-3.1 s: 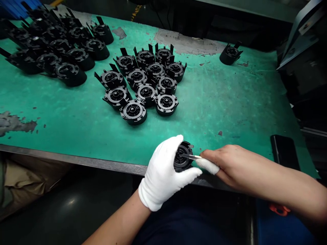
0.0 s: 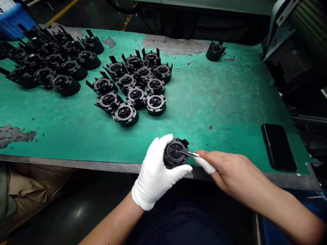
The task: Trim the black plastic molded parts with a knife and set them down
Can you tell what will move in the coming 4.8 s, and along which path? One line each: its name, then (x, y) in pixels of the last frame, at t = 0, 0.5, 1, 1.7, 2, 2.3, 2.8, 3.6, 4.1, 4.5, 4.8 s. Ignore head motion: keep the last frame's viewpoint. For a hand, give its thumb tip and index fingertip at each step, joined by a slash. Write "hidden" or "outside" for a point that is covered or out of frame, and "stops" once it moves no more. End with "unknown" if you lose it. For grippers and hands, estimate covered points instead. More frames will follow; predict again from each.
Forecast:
black round plastic molded part: (176, 152) (176, 151) (177, 153) (178, 154) (178, 154) (179, 154) (180, 153) (181, 154) (182, 154) (180, 153) (175, 146)
slim trimming knife: (194, 155) (193, 155) (195, 149) (192, 166) (194, 161) (195, 161) (191, 153) (196, 162) (198, 163) (202, 159) (193, 156)
left hand: (186, 166)/(174, 138) (188, 162)/(172, 145) (188, 178)/(165, 143) (190, 166)/(177, 140) (192, 166)/(179, 142) (193, 166)/(180, 141) (190, 164)/(179, 141) (195, 165)/(178, 139) (196, 163)/(182, 141) (191, 164)/(181, 137) (179, 164)/(182, 132)
right hand: (209, 165)/(194, 154) (201, 172)/(187, 162) (207, 157)/(193, 149) (205, 177)/(192, 166) (206, 174)/(194, 163) (205, 171)/(191, 162) (203, 161)/(194, 150) (212, 171)/(200, 160) (213, 172)/(202, 161) (214, 168)/(202, 160) (208, 159)/(195, 154)

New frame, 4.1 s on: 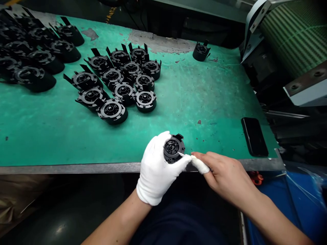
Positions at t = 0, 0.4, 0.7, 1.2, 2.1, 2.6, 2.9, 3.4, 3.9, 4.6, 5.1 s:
black round plastic molded part: (174, 148) (171, 148) (166, 142) (167, 143) (173, 149) (172, 149) (172, 149) (172, 149) (162, 152) (164, 153) (165, 154)
slim trimming knife: (189, 157) (192, 153) (184, 150) (180, 145) (186, 159) (183, 157) (183, 157) (182, 158) (200, 147) (177, 148) (174, 151)
left hand: (187, 156)/(173, 136) (182, 158)/(171, 132) (171, 159)/(173, 128) (173, 160)/(172, 129) (185, 161)/(170, 134) (186, 160)/(171, 134) (186, 161)/(172, 134) (188, 162)/(174, 136) (157, 148)/(155, 125) (173, 160)/(160, 136) (176, 161)/(161, 137)
right hand: (203, 164)/(192, 155) (203, 159)/(193, 153) (198, 152)/(186, 149) (196, 149)/(185, 143) (202, 170)/(184, 158) (199, 168)/(183, 157) (200, 169)/(183, 158) (201, 166)/(182, 160) (219, 157)/(198, 150) (190, 153)/(181, 146) (187, 157)/(178, 149)

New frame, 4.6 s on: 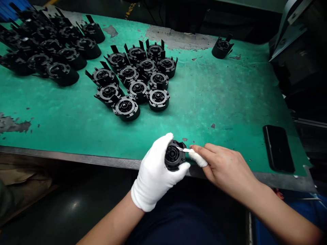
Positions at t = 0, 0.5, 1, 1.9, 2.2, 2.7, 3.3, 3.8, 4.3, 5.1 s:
black round plastic molded part: (174, 154) (175, 155) (177, 155) (174, 157) (172, 155) (175, 153) (176, 154) (171, 154) (170, 151) (163, 159)
slim trimming knife: (186, 150) (184, 153) (186, 149) (192, 153) (186, 162) (185, 163) (186, 162) (176, 179) (130, 230) (238, 177)
left hand: (182, 163)/(171, 137) (186, 164)/(172, 138) (187, 163)/(173, 139) (180, 162)/(172, 137) (177, 164)/(171, 133) (180, 166)/(182, 132) (180, 168)/(186, 134) (182, 164)/(164, 137) (183, 163)/(162, 135) (169, 169)/(160, 137)
right hand: (201, 157)/(191, 148) (197, 161)/(188, 151) (200, 159)/(190, 148) (204, 162)/(195, 156) (201, 172)/(186, 161) (205, 174)/(185, 166) (209, 165)/(194, 169) (178, 202)/(170, 191) outside (241, 175)/(229, 176)

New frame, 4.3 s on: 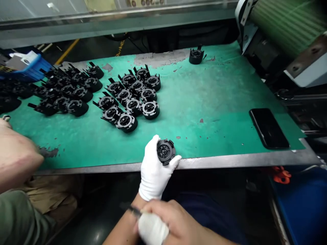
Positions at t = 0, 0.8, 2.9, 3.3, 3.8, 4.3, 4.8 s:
black round plastic molded part: (165, 151) (160, 158) (168, 170) (167, 171) (166, 171) (173, 186) (163, 177)
slim trimming knife: (136, 212) (215, 158) (192, 176) (178, 173) (175, 170) (179, 167) (184, 176)
left hand: (179, 160)/(156, 139) (167, 166)/(154, 141) (167, 168)/(168, 162) (166, 170)/(166, 162) (166, 173)/(166, 165) (163, 192)/(157, 162) (169, 176)/(158, 158)
right hand: (144, 244)/(144, 233) (216, 155)/(210, 159) (192, 180)/(183, 180) (182, 173)/(182, 189) (182, 173)/(185, 189) (182, 180)/(176, 172) (188, 178)/(177, 178)

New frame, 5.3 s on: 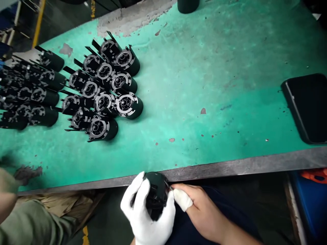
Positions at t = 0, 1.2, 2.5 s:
left hand: (165, 189)/(151, 181) (167, 187)/(153, 184) (165, 187)/(156, 194)
right hand: (176, 195)/(167, 190) (175, 186)/(170, 198) (170, 186)/(179, 201)

